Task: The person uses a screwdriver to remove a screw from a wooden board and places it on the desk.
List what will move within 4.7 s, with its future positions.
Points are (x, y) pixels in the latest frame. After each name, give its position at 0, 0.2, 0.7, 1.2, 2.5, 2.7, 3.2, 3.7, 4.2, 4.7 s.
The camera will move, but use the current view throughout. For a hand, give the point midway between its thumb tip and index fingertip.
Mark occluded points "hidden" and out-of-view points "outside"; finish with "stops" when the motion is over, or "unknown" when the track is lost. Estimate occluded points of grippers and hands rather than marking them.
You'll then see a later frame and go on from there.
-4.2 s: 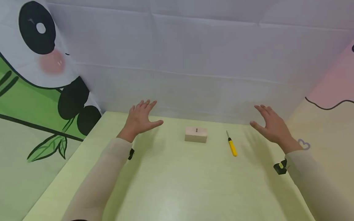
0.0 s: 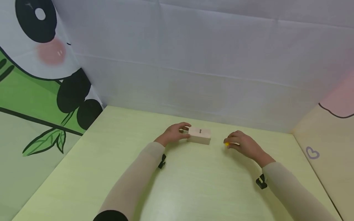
yellow-handled screwdriver: (227, 144) (228, 136) (220, 124) (209, 117) (204, 118) (204, 118) (203, 118) (203, 118) stops
right hand: (221, 146) (219, 138) (212, 118) (205, 110) (198, 111) (198, 111) (197, 110) (197, 110) (196, 112) (193, 112)

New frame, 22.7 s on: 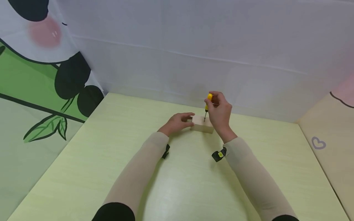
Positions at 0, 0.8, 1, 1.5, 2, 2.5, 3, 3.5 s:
yellow-handled screwdriver: (207, 106) (207, 106) (206, 106) (206, 106) (209, 103) (211, 102) (215, 104) (216, 112)
small dark screw: (204, 120) (204, 120) (204, 120) (204, 119) (206, 117) (208, 117) (211, 118) (210, 125)
right hand: (202, 96) (202, 96) (201, 96) (199, 97) (204, 93) (206, 94) (211, 93) (210, 102)

